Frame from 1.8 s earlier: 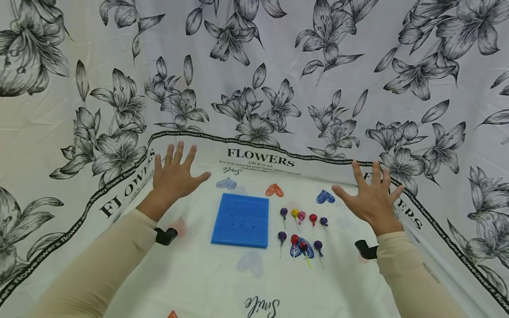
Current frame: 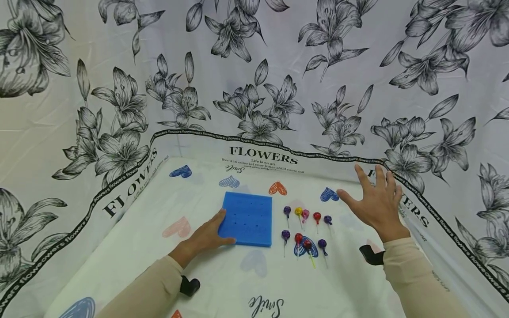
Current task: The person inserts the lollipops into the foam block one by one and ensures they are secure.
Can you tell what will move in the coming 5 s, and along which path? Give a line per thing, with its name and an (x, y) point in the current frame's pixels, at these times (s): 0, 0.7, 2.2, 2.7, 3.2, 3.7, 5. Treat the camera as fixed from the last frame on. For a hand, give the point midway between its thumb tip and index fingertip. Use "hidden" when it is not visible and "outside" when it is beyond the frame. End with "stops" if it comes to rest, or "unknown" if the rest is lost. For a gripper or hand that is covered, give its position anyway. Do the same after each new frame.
purple lollipop: (328, 220) (328, 220) (328, 220) (328, 220) (328, 220) (329, 220) (326, 190)
right hand: (346, 178) (344, 176) (335, 199) (328, 210) (324, 219) (325, 219) (323, 189)

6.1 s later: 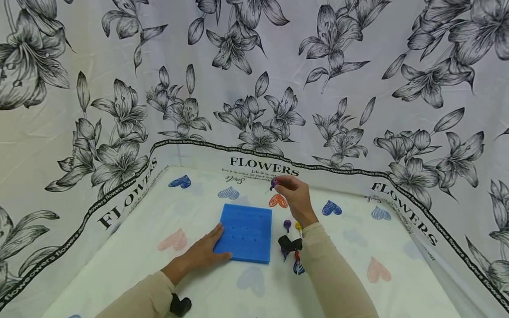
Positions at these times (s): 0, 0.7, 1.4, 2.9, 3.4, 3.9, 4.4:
purple lollipop: (274, 183) (251, 187) (242, 201) (239, 209) stops
right hand: (270, 183) (247, 187) (236, 199) (234, 203) (240, 195) (251, 190) (268, 188)

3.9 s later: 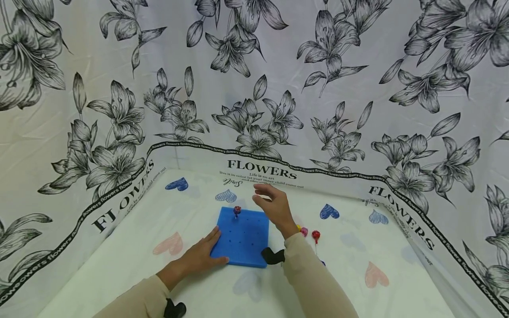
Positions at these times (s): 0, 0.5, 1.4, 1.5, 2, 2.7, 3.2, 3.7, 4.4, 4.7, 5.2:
red lollipop: (316, 235) (316, 235) (316, 235) (316, 235) (316, 235) (316, 235) (316, 235) (316, 235) (318, 233) (318, 223) (315, 209)
right hand: (248, 193) (266, 191) (316, 184) (320, 184) (324, 198) (317, 213) (314, 222) (311, 227) (312, 226) (313, 220) (311, 206)

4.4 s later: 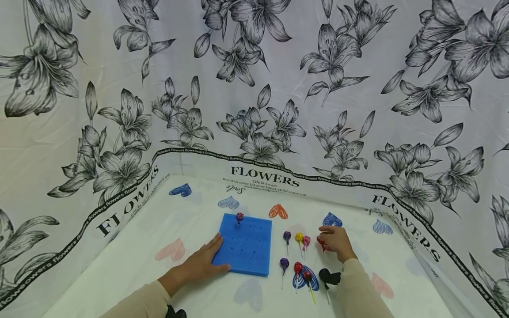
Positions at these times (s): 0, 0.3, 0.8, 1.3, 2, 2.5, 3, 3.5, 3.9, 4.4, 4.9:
red lollipop: (321, 240) (320, 230) (317, 216) (311, 204) (298, 191) (280, 187) (268, 190) (261, 197) (257, 204) (254, 211) (251, 216)
right hand: (315, 234) (315, 227) (314, 213) (309, 202) (295, 191) (278, 187) (265, 189) (256, 196) (253, 203) (249, 209) (247, 214)

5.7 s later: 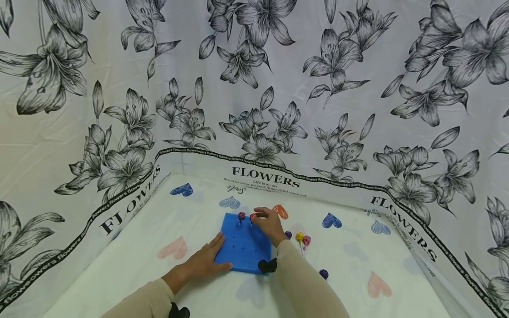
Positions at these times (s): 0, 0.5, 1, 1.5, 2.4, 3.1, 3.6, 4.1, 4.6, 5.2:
pink lollipop: (306, 240) (306, 240) (306, 240) (306, 240) (306, 240) (306, 240) (306, 240) (308, 238) (314, 221) (312, 208)
right hand: (247, 215) (259, 205) (278, 194) (297, 192) (308, 213) (304, 230) (302, 236) (301, 236) (309, 218) (307, 205)

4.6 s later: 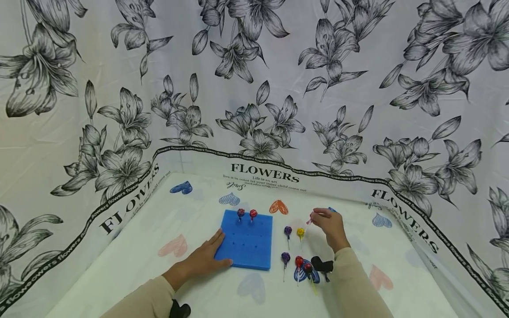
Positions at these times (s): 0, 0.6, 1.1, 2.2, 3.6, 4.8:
pink lollipop: (313, 216) (309, 204) (302, 191) (283, 183) (264, 210) (263, 215)
right hand: (308, 213) (305, 200) (299, 188) (278, 179) (259, 207) (256, 213)

